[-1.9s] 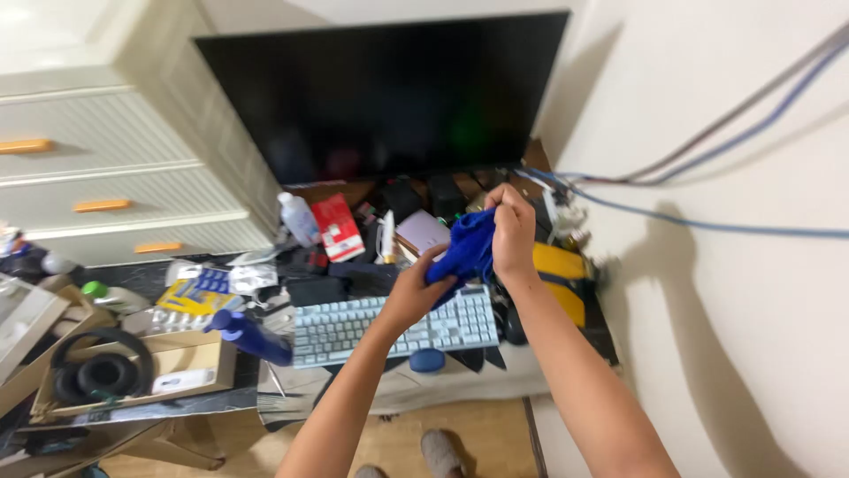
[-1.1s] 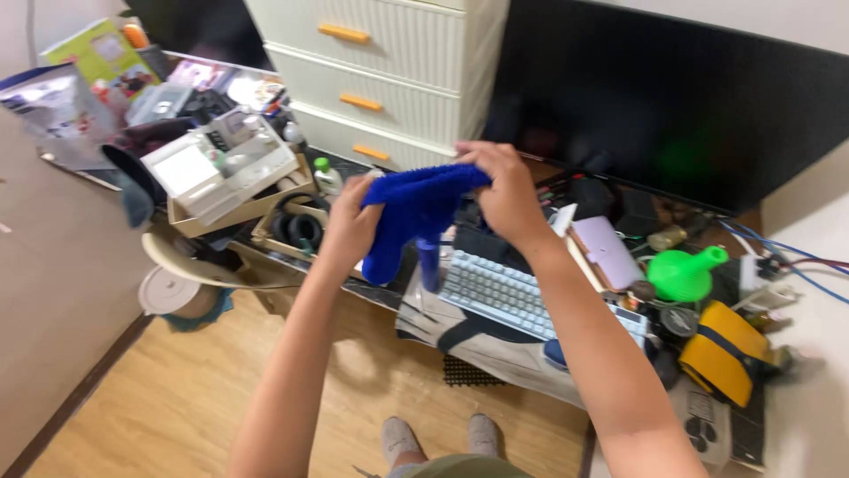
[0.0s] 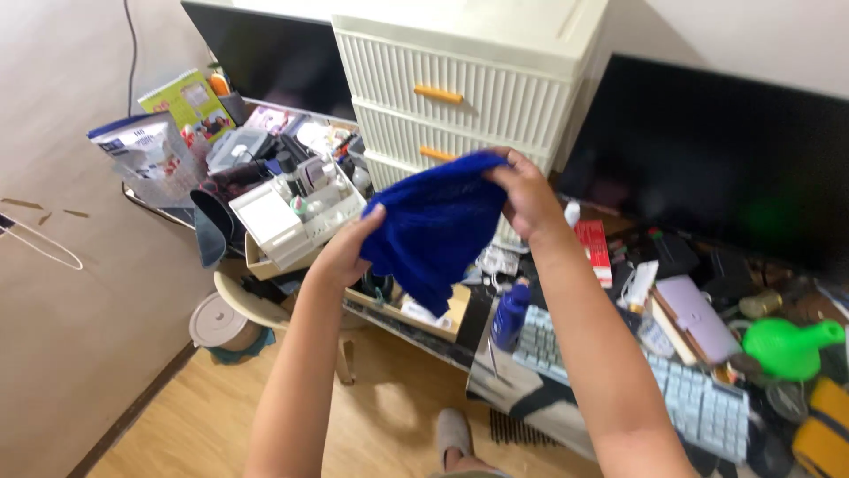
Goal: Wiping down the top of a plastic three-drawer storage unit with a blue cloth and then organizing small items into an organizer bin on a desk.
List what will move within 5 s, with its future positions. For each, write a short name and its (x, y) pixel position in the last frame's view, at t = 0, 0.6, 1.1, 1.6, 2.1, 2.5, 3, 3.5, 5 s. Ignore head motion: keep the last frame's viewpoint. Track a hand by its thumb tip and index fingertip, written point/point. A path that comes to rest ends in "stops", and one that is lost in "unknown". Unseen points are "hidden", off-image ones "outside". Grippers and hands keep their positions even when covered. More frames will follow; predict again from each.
blue cloth: (435, 226) (442, 148) (543, 29) (532, 29) (532, 57) (542, 57) (557, 40) (538, 21) (417, 19)
left hand: (381, 208)/(401, 212) (402, 123)/(402, 111) (428, 78)/(446, 73) (420, 22)/(420, 5) (400, 19)/outside (413, 30)/(405, 10) (408, 30)/(399, 14) (399, 19)/(394, 6) (371, 3)/(379, 6)
right hand: (491, 167)/(486, 154) (464, 132)/(450, 137) (595, 1)/outside (497, 42)/(523, 34) (504, 61)/(532, 60) (509, 62)/(542, 69) (525, 42)/(560, 45) (494, 26)/(522, 24) (377, 57)/(384, 38)

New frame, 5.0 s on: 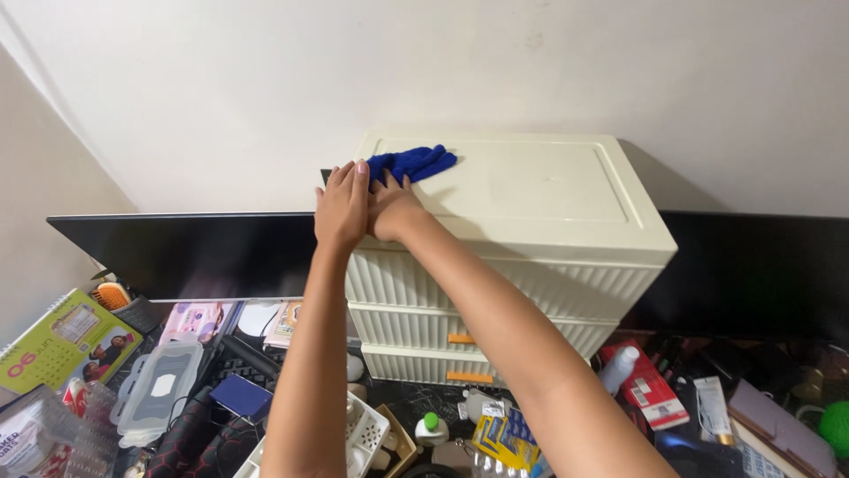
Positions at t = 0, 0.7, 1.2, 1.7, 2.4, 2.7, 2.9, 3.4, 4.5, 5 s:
blue cloth: (409, 163) (463, 164) (559, 146) (656, 150) (671, 225) (570, 217) (507, 210) (413, 203) (464, 228) (486, 190)
left hand: (361, 169)/(360, 161) (469, 180)/(450, 162) (561, 168)/(553, 153) (640, 167)/(642, 154) (619, 204)/(631, 187) (405, 184)/(402, 161) (335, 196)/(314, 175) (312, 203)/(313, 185) (387, 200)/(402, 211) (433, 175)/(471, 156)
right hand: (366, 221)/(362, 190) (441, 220)/(428, 190) (533, 202)/(524, 170) (612, 202)/(616, 163) (580, 232)/(593, 219) (494, 233)/(516, 219) (436, 230)/(456, 214) (350, 220)/(360, 212) (529, 165)/(499, 186) (475, 201)/(491, 147)

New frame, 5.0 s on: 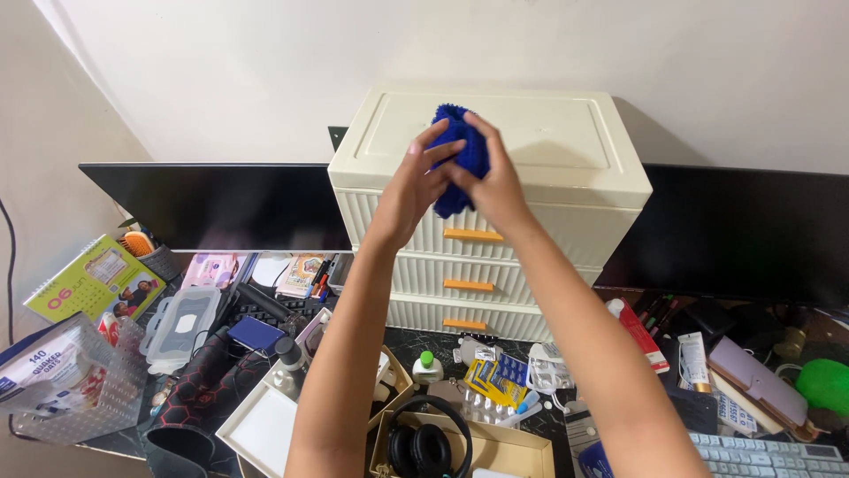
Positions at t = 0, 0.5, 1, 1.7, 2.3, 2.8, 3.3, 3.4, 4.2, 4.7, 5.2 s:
blue cloth: (458, 157) (584, 156) (576, 110) (403, 92) (360, 122) (395, 158) (536, 157) (559, 158) (636, 163) (612, 122) (576, 101)
left hand: (407, 141)/(445, 125) (414, 155)/(421, 150) (377, 148)/(365, 130) (365, 145)/(341, 113) (342, 116)/(322, 100) (415, 167)/(398, 143) (565, 178)/(557, 138) (588, 174)/(572, 129) (578, 175)/(586, 151) (545, 150)/(545, 130) (526, 136)/(525, 120)
right hand: (448, 167)/(465, 117) (543, 182)/(559, 161) (533, 127)/(555, 105) (383, 116)/(379, 86) (339, 165)/(332, 134) (391, 197)/(374, 165) (514, 201)/(515, 167) (534, 201)/(537, 169) (612, 166)/(620, 151) (591, 128)/(600, 117) (554, 119)/(560, 100)

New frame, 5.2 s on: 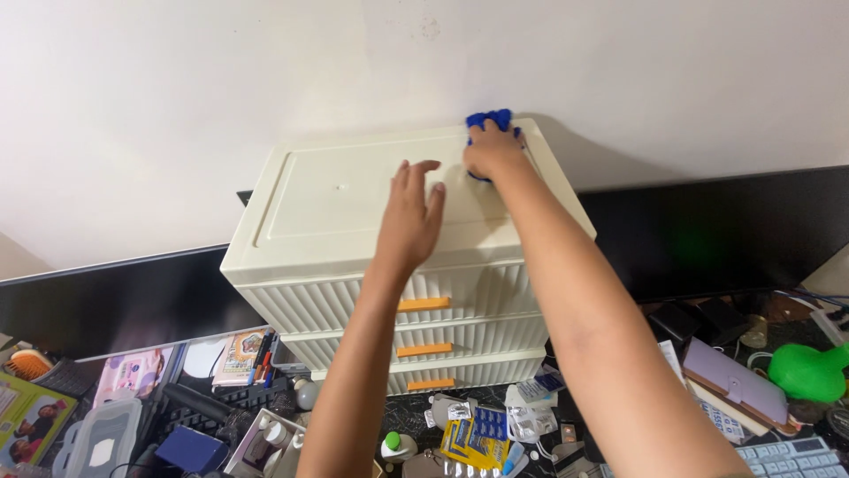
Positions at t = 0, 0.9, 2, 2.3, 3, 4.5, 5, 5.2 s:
blue cloth: (491, 127) (288, 149) (343, 221) (424, 210) (599, 208) (384, 453) outside outside
left hand: (438, 186)/(435, 167) (201, 200)/(218, 181) (346, 232)/(343, 216) (442, 224)/(440, 208) (602, 252)/(604, 212) (358, 459)/(348, 448) (302, 476)/outside outside/(315, 475)
right hand: (472, 150)/(476, 127) (277, 178)/(271, 156) (343, 267)/(331, 253) (435, 254)/(423, 238) (568, 247)/(571, 210) (416, 438)/(414, 422) (411, 443)/(391, 444) outside/(355, 463)

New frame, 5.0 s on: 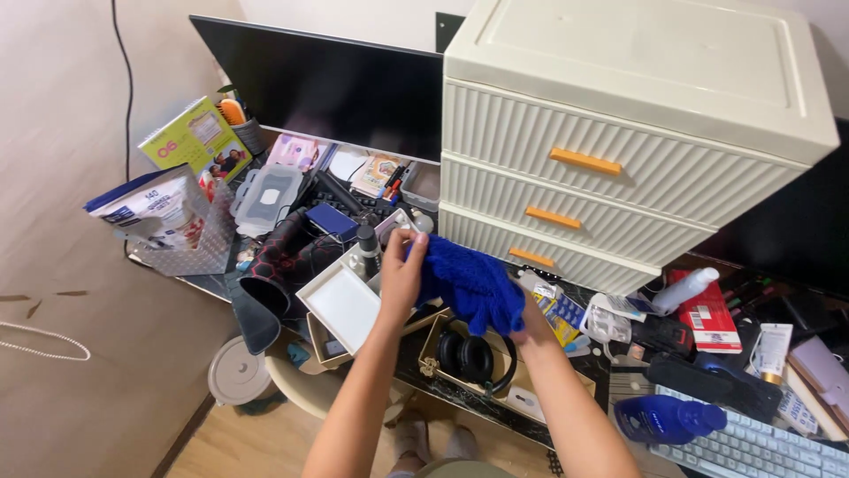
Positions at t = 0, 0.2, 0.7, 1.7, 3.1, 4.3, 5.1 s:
blue cloth: (471, 283) (462, 294) (427, 289) (353, 273) (344, 261) (495, 267) (547, 334)
small mint-green container: (375, 282) (375, 282) (375, 282) (375, 282) (375, 282) (383, 265) hidden
left hand: (426, 239)/(422, 246) (435, 239)/(436, 241) (321, 244)/(328, 236) (317, 248)/(327, 251) (300, 239)/(328, 246) (383, 275)/(377, 257) (512, 338)/(511, 323)
right hand: (497, 272)/(479, 269) (470, 278)/(451, 263) (401, 288)/(410, 269) (327, 276)/(338, 263) (318, 280)/(314, 271) (528, 269)/(514, 248) (578, 339)/(570, 321)

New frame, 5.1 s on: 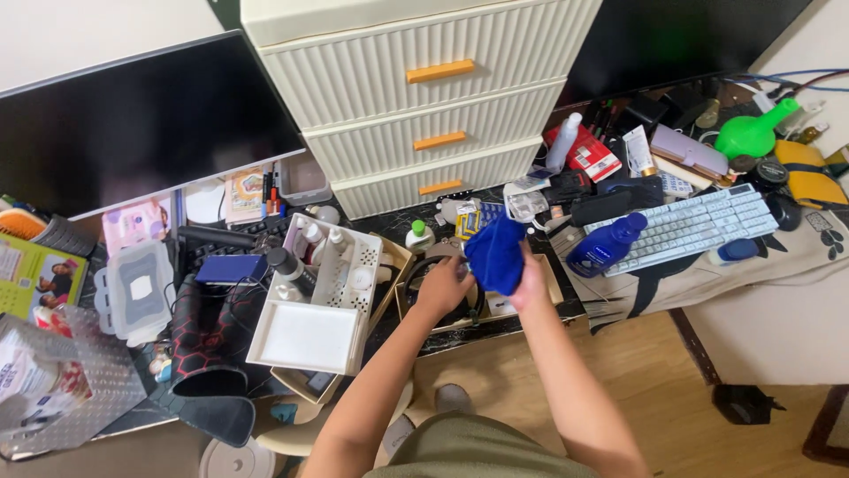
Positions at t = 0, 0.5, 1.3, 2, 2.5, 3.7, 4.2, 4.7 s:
blue cloth: (496, 254) (490, 261) (398, 269) (386, 270) (506, 249) (328, 310) (306, 305) (306, 299)
small white-capped bottle: hidden hidden hidden hidden (467, 247) (477, 269) stops
left hand: (473, 276)/(464, 263) (384, 247)/(377, 237) (349, 257)/(350, 259) (350, 256)/(345, 247) (473, 254)/(466, 246) (235, 311)/(237, 303) (243, 309)/(250, 303) (247, 309)/(252, 303)
right hand: (521, 241)/(507, 232) (503, 246)/(497, 235) (408, 261)/(406, 254) (392, 260)/(390, 251) (516, 234)/(514, 226) (327, 317)/(325, 280) (281, 345)/(279, 334) (273, 322)/(283, 310)

